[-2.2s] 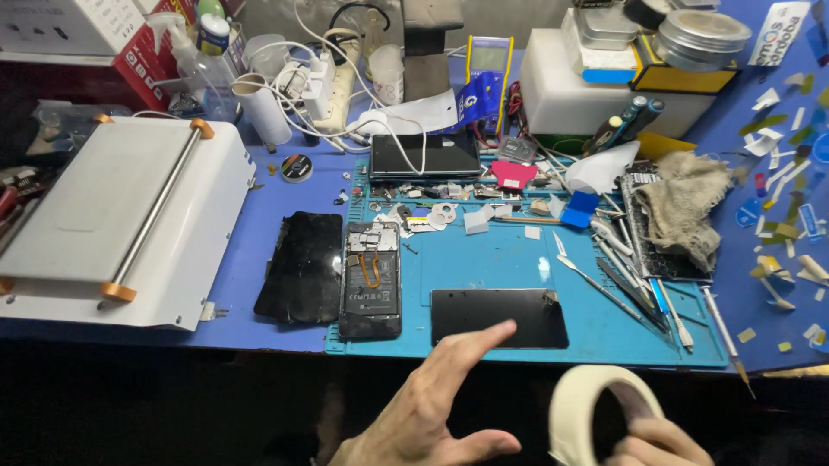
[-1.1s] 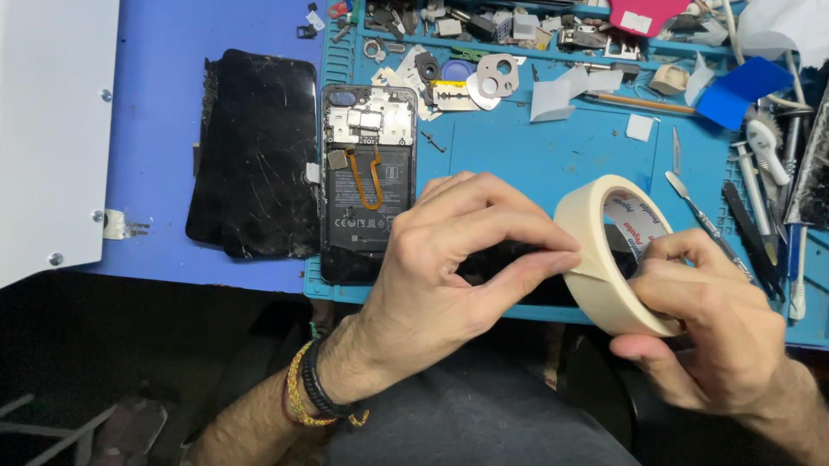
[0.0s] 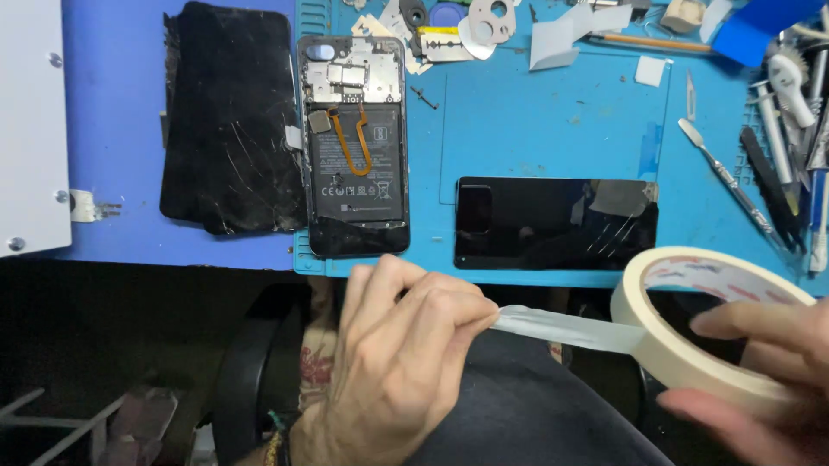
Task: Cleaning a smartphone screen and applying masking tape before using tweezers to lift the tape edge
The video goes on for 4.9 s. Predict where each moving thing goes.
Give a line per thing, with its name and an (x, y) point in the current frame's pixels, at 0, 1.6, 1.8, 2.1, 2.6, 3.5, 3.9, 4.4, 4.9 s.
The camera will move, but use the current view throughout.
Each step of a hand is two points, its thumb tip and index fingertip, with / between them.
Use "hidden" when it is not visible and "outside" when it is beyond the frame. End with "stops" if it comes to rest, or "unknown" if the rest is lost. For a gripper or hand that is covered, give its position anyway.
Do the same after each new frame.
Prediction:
roll of cream masking tape: (719, 330) hidden (752, 220) (750, 214) (748, 214) (747, 216) (747, 216) (743, 214) (739, 213)
strip of masking tape: (567, 329) (568, 187) (569, 211) (568, 205) (569, 208) (568, 209) (568, 209) (567, 206) (565, 181)
left hand: (488, 294)/(479, 317) (395, 178)/(438, 219) (393, 179)/(443, 221) (394, 185)/(443, 222) (403, 192)/(448, 229) (415, 187)/(450, 228) stops

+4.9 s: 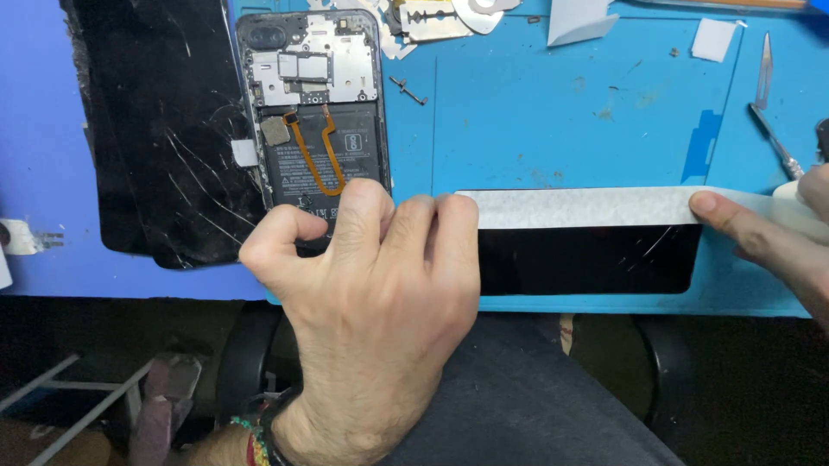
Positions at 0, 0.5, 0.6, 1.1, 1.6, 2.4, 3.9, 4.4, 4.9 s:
roll of cream masking tape: (801, 206) (796, 208) (797, 208) (793, 208) (779, 208) (771, 201) (800, 198) (805, 200) (807, 192)
strip of masking tape: (583, 207) (579, 207) (579, 208) (578, 209) (570, 209) (562, 199) (568, 207) (567, 206) (563, 202)
left hand: (389, 217)/(434, 265) (408, 209)/(438, 250) (404, 210)/(438, 254) (415, 200)/(445, 264) (376, 202)/(407, 249) (525, 352)/(453, 209) (546, 402)/(471, 229) (554, 369)/(485, 205) (603, 366)/(519, 197)

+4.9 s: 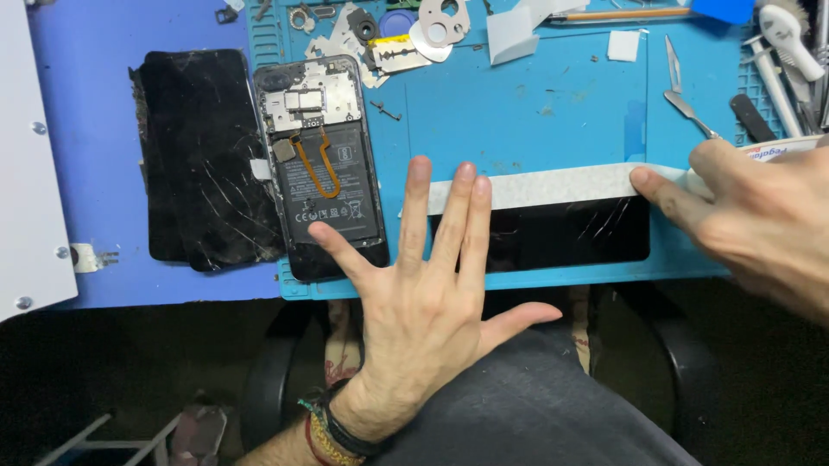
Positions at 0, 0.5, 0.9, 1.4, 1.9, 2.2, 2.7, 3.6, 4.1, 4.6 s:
roll of cream masking tape: (751, 158) (748, 157) (747, 159) (717, 179) (822, 152) outside outside outside outside outside
strip of masking tape: (534, 188) (525, 188) (527, 186) (536, 188) (551, 191) (532, 190) (539, 195) (546, 186) (542, 185) (555, 188)
left hand: (577, 315)/(482, 174) (678, 318)/(616, 158) (697, 327)/(626, 166) (701, 307)/(647, 155) (726, 325)/(680, 163) (728, 311)/(677, 163) (744, 324)/(694, 165) (716, 328)/(685, 165) (675, 333)/(677, 167) (725, 330)/(669, 178)
right hand: (721, 204)/(638, 157) (690, 210)/(643, 154) (690, 206)/(655, 159) (676, 217)/(707, 156) (701, 172)/(753, 173) (700, 160)/(698, 149) (706, 153)/(709, 169) (705, 150)/(711, 158) (697, 153)/(743, 144) (708, 154)/(760, 152)

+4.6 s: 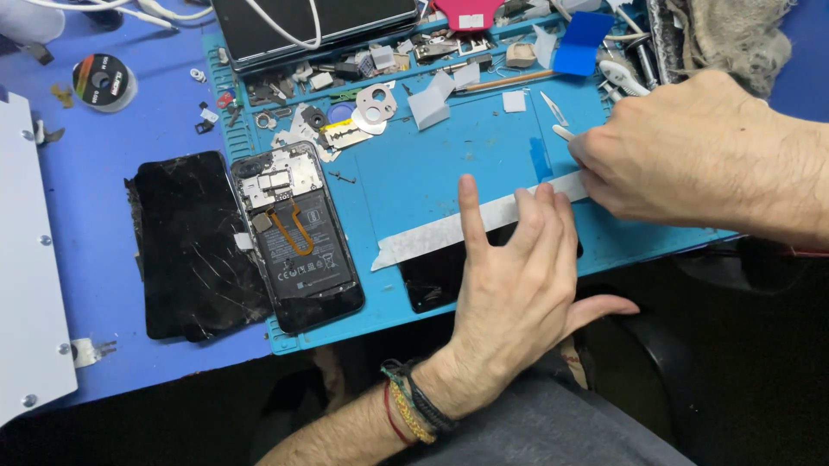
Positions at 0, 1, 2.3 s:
roll of cream masking tape: (749, 116) (748, 139) (681, 226)
strip of masking tape: (482, 216) (446, 223) (452, 218)
left hand: (632, 301)/(555, 192) (567, 179)/(568, 179) (579, 173)/(608, 112)
right hand: (588, 171)/(624, 164) (599, 175)/(623, 193) (628, 258)/(619, 233)

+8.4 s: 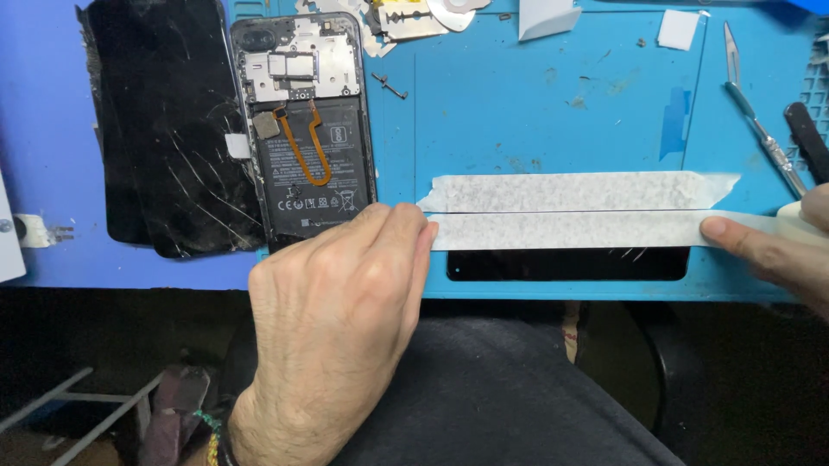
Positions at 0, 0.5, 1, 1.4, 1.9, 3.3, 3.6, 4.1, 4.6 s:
roll of cream masking tape: (806, 223) (804, 224) (802, 225) (800, 231) (794, 223) outside outside outside outside
strip of masking tape: (573, 230) (571, 230) (572, 230) (572, 230) (567, 224) (575, 219) (599, 217) (580, 219) (589, 225)
left hand: (423, 219)/(393, 273) (425, 221)/(396, 271) (423, 221)/(396, 268) (428, 224)/(397, 264) (421, 215)/(390, 265) (668, 341)/(770, 229) (560, 353)/(526, 235) (768, 437)/(777, 239) (565, 388)/(531, 260)

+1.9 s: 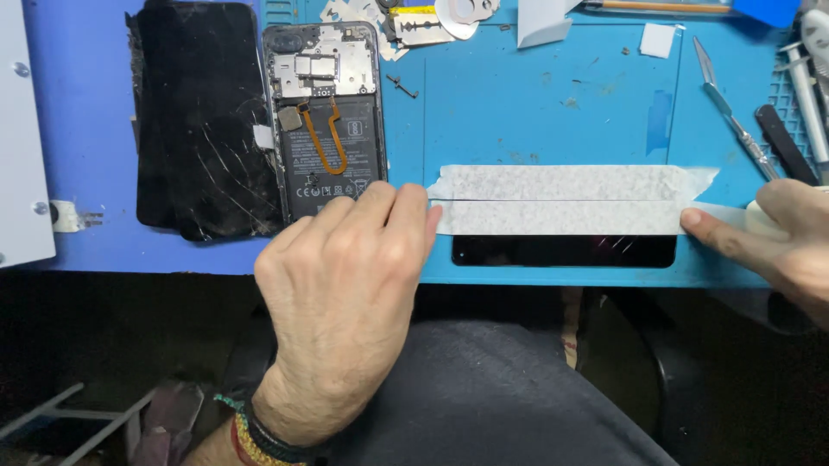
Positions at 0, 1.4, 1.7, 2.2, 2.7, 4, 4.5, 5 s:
roll of cream masking tape: (775, 220) outside outside outside outside hidden outside hidden
strip of masking tape: (563, 217) (570, 209) (593, 206) (575, 209) (583, 213) (575, 211) (577, 210) (506, 216)
left hand: (430, 200)/(401, 242) (661, 323)/(744, 205) (559, 329)/(526, 212) (754, 400)/(750, 215) (564, 360)/(531, 234) (731, 362)/(746, 221) (690, 327)/(730, 208) (722, 276)/(736, 199)
right hand: (755, 229)/(684, 203) (730, 234)/(702, 215) (728, 230)/(707, 211) (707, 234)/(699, 227) (736, 241)/(692, 205) (696, 256)/(705, 221) (758, 214)/(770, 216) (768, 206)/(818, 241)

